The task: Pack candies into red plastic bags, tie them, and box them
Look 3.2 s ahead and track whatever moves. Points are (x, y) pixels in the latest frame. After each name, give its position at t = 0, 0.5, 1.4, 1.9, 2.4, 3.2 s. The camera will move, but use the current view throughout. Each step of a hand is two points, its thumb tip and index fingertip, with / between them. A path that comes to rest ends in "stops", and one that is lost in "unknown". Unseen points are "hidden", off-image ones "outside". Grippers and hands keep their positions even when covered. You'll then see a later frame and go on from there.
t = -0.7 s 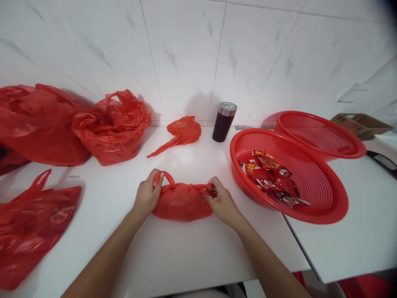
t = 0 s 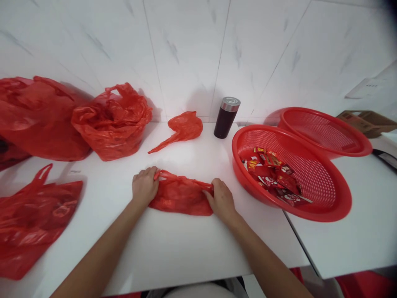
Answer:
small red plastic bag of candy: (182, 195) (187, 198) (195, 199) (125, 212) (53, 226) (53, 226)
small red plastic bag: (185, 127) (185, 127) (185, 127) (185, 127) (185, 127) (189, 180)
left hand: (160, 174)/(159, 173) (174, 182)/(175, 174) (184, 182)/(181, 175) (115, 198)/(113, 200) (119, 177)/(117, 168) (188, 192)/(178, 208)
right hand: (207, 190)/(212, 192) (204, 180)/(212, 188) (208, 181)/(212, 183) (211, 181)/(217, 182) (204, 185)/(209, 186) (200, 184)/(203, 172)

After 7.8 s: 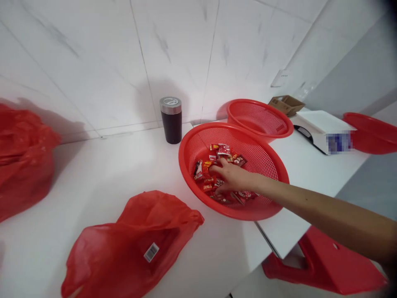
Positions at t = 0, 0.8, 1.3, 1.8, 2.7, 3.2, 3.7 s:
small red plastic bag: hidden hidden hidden (139, 247) (100, 271) (99, 277) (98, 284)
handful of red and orange candies: hidden (216, 173) (205, 177) (211, 201) (142, 217) stops
right hand: (218, 193)/(211, 174) (219, 178)/(218, 179) (207, 185)/(200, 182) (200, 230)/(191, 213) (153, 266)/(137, 246) (263, 242)/(261, 220) (170, 240)/(173, 242)

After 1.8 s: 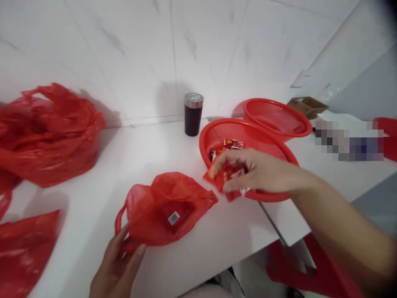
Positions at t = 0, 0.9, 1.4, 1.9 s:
small red plastic bag: (164, 211) (142, 217) (141, 220) (141, 224)
handful of red and orange candies: (226, 180) (165, 191) stops
left hand: (142, 239)/(130, 221) (113, 254)/(88, 227) unknown
right hand: (221, 191)/(213, 181) (184, 213)/(172, 199) (271, 218)/(269, 203) (192, 204)/(193, 209)

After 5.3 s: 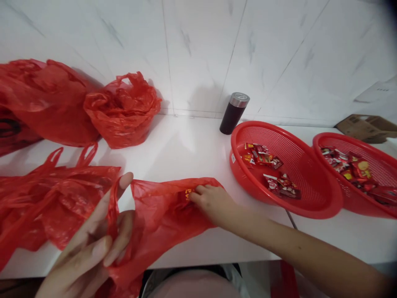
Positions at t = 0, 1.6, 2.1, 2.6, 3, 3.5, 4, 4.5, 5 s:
small red plastic bag: (166, 219) (194, 210) (178, 219) (119, 252) (154, 193) (160, 183) (170, 190) (172, 182) (171, 183)
red candy packet with yellow characters: (186, 197) (192, 205) (177, 215) (121, 251) (149, 207) (163, 185) hidden hidden hidden
right hand: (200, 202)/(195, 201) (288, 161)/(291, 174) unknown

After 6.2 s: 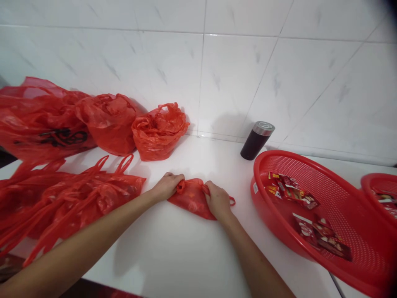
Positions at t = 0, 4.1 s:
small red plastic bag: (194, 198) (118, 207)
left hand: (185, 188)/(184, 184) outside
right hand: (208, 189)/(205, 192) (44, 297)/outside

